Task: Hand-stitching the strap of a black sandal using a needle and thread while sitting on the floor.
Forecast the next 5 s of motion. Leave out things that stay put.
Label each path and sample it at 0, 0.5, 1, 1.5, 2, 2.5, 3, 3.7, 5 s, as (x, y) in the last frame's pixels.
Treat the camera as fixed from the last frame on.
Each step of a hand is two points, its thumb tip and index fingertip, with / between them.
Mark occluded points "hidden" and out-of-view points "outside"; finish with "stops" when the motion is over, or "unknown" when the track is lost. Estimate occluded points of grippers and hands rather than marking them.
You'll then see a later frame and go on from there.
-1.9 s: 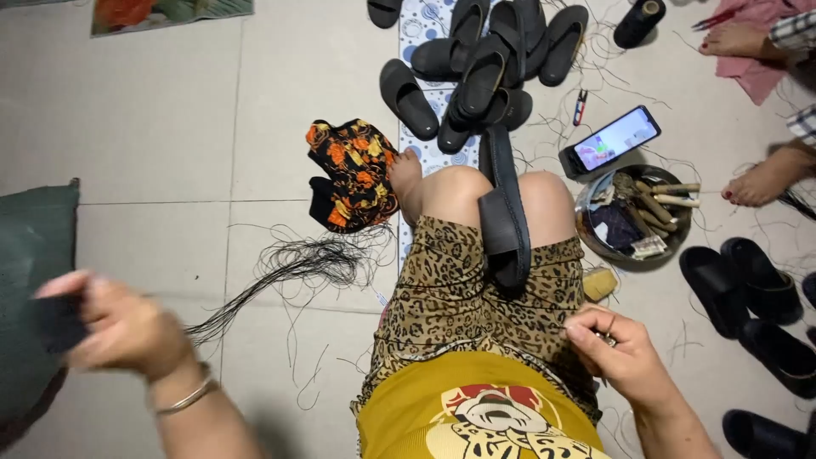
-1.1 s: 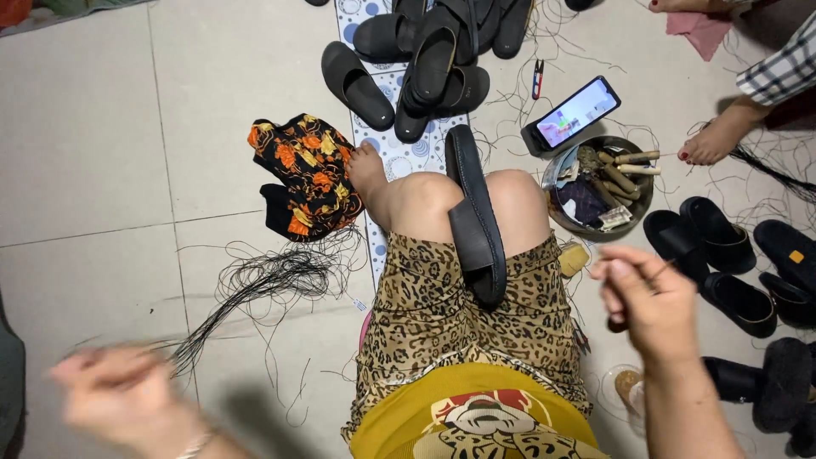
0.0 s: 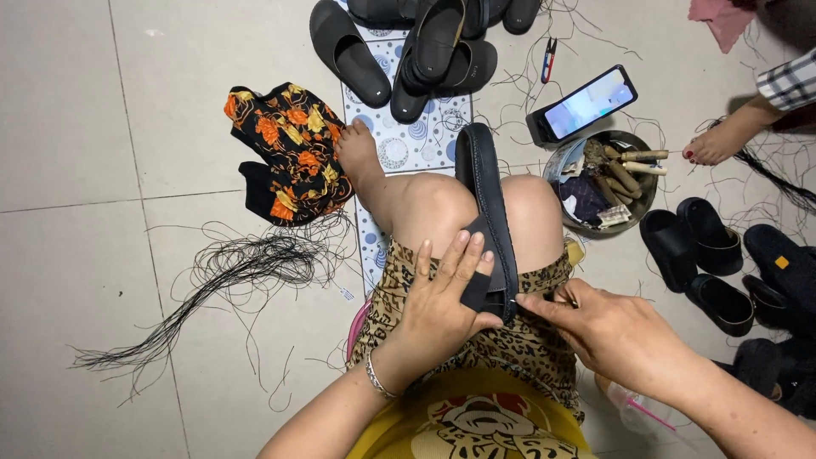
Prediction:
stitching awl: (556, 298) (524, 300) (513, 309) (505, 317) (509, 312) (525, 318) (540, 323) (571, 308) (617, 305)
black slide sandal: (487, 223) (482, 222) (486, 231) (473, 236) (480, 234) (477, 234) (482, 237) (481, 237) (490, 239)
black stitching thread: (542, 286) (525, 298) (507, 312) (488, 326) (480, 309) (537, 300) (509, 313) (525, 307) (569, 299)
left hand: (503, 321)/(489, 254) (507, 311)/(489, 252) (501, 347)/(483, 289) (480, 340)/(475, 342) (472, 310)/(472, 290) (479, 305)/(480, 277) (469, 311)/(475, 275) (464, 308)/(470, 279) (477, 316)/(478, 295)
right hand: (566, 328)/(526, 299) (542, 309)/(523, 296) (523, 317)/(523, 307) (524, 329)/(518, 309) (520, 319)/(521, 305) (633, 314)/(607, 275) (514, 322)/(515, 322) (542, 307)/(539, 312) (585, 306)/(584, 309)

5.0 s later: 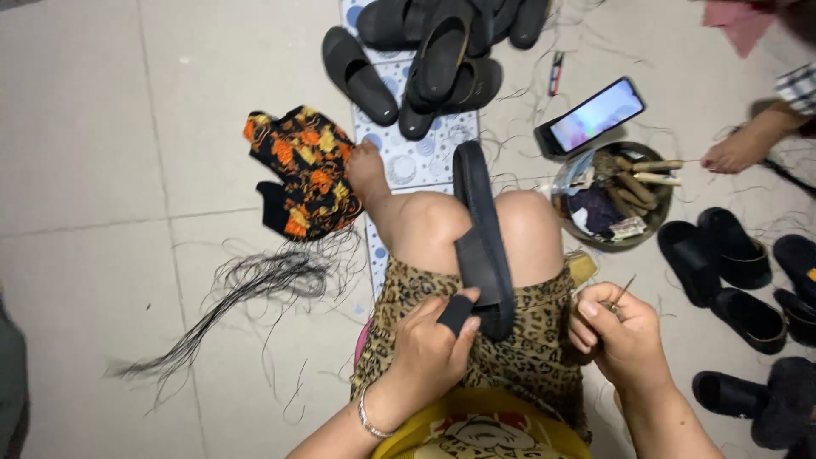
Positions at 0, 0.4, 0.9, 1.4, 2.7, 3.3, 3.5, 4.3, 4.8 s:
stitching awl: (616, 303) (562, 311) hidden hidden (552, 298) (528, 301) (528, 305) (505, 306) hidden
black stitching thread: (567, 298) (526, 308) (485, 327) (481, 345) (522, 294) hidden hidden (495, 312) (496, 308)
left hand: (473, 317)/(473, 295) (484, 318)/(473, 325) (478, 335)/(485, 318) (398, 353)/(394, 363) (237, 294)/(221, 301) (507, 318)/(488, 252) (508, 316)/(487, 254) (492, 349)/(495, 336) (474, 319)/(478, 289)
right hand: (585, 305)/(583, 308) (551, 311)/(543, 322) (499, 346)/(490, 330) (789, 258)/(794, 247) (570, 328)/(535, 297) (585, 339)/(531, 287) (546, 316)/(535, 294) (527, 319)/(523, 304) (580, 349)/(527, 302)

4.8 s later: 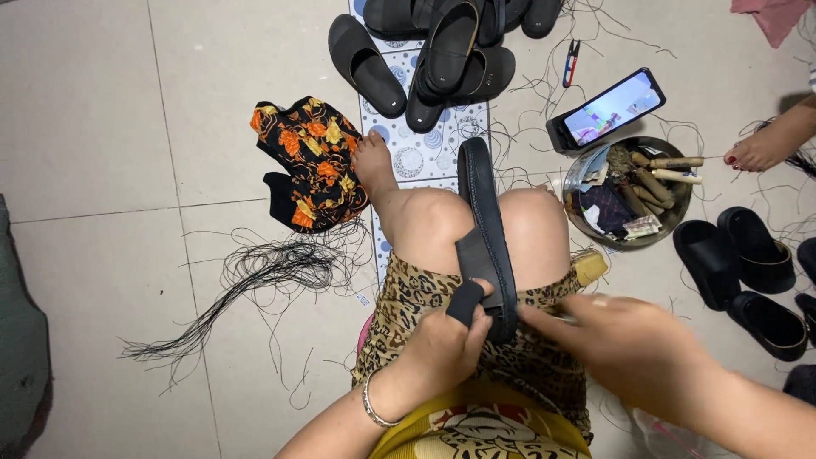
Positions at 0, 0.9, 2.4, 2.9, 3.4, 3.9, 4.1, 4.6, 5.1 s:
stitching awl: hidden hidden (622, 281) (546, 295) (530, 292) (522, 298) (515, 294) (549, 297) hidden
black slide sandal: (487, 238) (490, 232) (490, 232) (490, 232) (493, 216) (494, 226) (493, 226) (490, 231) (482, 228)
black stitching thread: (504, 307) (503, 302) hidden hidden hidden (512, 309) (496, 298) (509, 299) (532, 281)
left hand: (481, 318)/(485, 288) (473, 335)/(476, 310) (298, 283)/(295, 279) (488, 312)/(453, 262) (520, 303)/(496, 244) (504, 368)/(508, 351) (483, 317)/(486, 307) (490, 316)/(492, 291) (499, 291)/(494, 274)
right hand: (589, 353)/(536, 302) (541, 306)/(539, 297) (602, 304)/(579, 241) (570, 318)/(531, 293) (558, 305)/(553, 288) (540, 304)/(541, 290) (533, 297)/(542, 292) (603, 359)/(528, 288) (562, 294)/(568, 317)

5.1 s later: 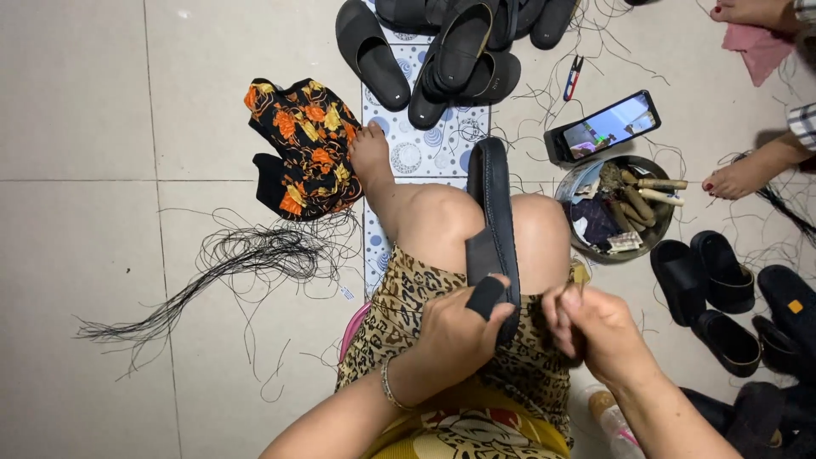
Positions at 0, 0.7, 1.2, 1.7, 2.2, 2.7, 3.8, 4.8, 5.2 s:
stitching awl: hidden hidden hidden (582, 307) (564, 304) (548, 301) (520, 306) (589, 324) (526, 320)
black stitching thread: (533, 296) (564, 285) (547, 276) (532, 299) (537, 285) (563, 273) hidden (537, 309) (550, 295)
left hand: (507, 303)/(503, 286) (446, 331)/(456, 302) (425, 304)/(451, 313) (308, 270)/(337, 286) (236, 250)/(252, 270) (493, 325)/(474, 260) (468, 317)/(473, 309) (444, 314)/(440, 284) (441, 330)/(450, 307)
right hand: (560, 310)/(564, 334) (713, 249)/(710, 244) (591, 308)/(583, 273) (547, 311)/(539, 315) (565, 253)/(558, 271) (574, 320)/(540, 297) (530, 315)/(534, 300) (566, 342)/(564, 335) (539, 321)/(534, 302)

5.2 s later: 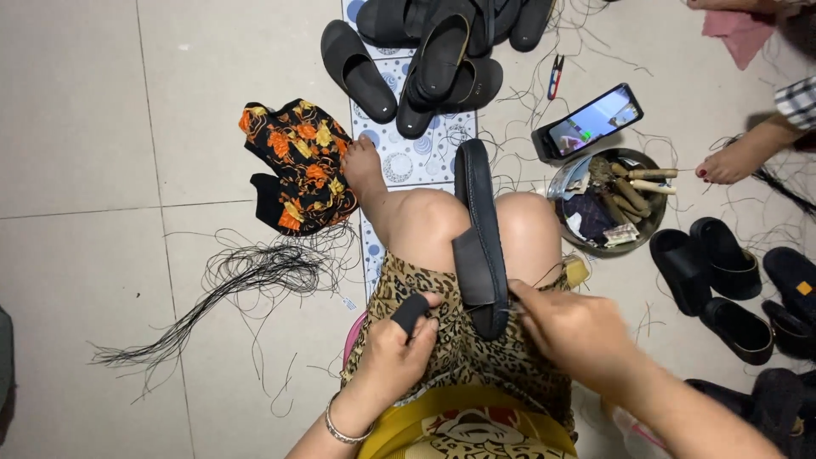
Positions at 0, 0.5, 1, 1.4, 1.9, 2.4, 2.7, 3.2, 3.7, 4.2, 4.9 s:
stitching awl: (515, 307) hidden hidden hidden (541, 292) (531, 290) (503, 290) (513, 288) (506, 267) (530, 285) (534, 288)
black slide sandal: (481, 240) (481, 240) (481, 240) (481, 240) (481, 240) (476, 229) (474, 222) (481, 230) (481, 230) (481, 236) (480, 240)
black stitching thread: (535, 280) (562, 304) (503, 318) (550, 264) (540, 264) (540, 264) (540, 264) (466, 304) (480, 289) (488, 298) (519, 302)
left hand: (430, 322)/(437, 299) (370, 310)/(373, 290) (466, 340)/(442, 303) (455, 399)/(430, 415) (454, 315)/(434, 263) (501, 323)/(480, 254) (495, 298)/(481, 256) (461, 320)/(456, 328) (479, 306)/(467, 287) (477, 312)/(468, 284) (438, 317)/(435, 289)
right hand: (527, 307)/(522, 289) (751, 260)/(755, 255) (520, 333)/(511, 325) (564, 270)/(577, 309) (559, 322)/(525, 287) (574, 324)/(523, 285) (522, 313)/(521, 286) (519, 296)/(526, 280) (518, 279)/(516, 275) (550, 305)/(517, 276) (545, 333)/(533, 313)

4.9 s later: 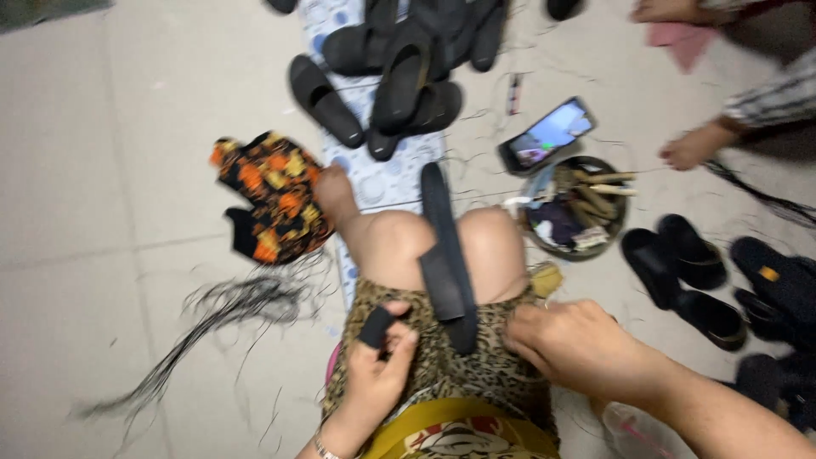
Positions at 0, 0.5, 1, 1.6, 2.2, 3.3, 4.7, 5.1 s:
stitching awl: (504, 298) (507, 299) (500, 293) (568, 269) hidden hidden (535, 271) (508, 280)
black slide sandal: (446, 259) (446, 259) (446, 259) (446, 259) (446, 259) (446, 259) (446, 259) (450, 237)
black stitching thread: (491, 314) (484, 301) (487, 299) (505, 289) (498, 297) (507, 297) (484, 267) (484, 267)
left hand: (413, 337)/(408, 309) (396, 330)/(403, 314) (396, 330)/(402, 311) (374, 326)/(385, 309) (381, 328)/(389, 309) (285, 334)/(279, 301) (411, 311)/(371, 266) (477, 329)/(448, 257)
right hand: (518, 342)/(505, 323) (492, 301)/(503, 296) (487, 296)/(502, 287) (543, 256)/(543, 251) (523, 330)/(519, 331) outside (548, 291)/(512, 254) (543, 301)/(491, 286)

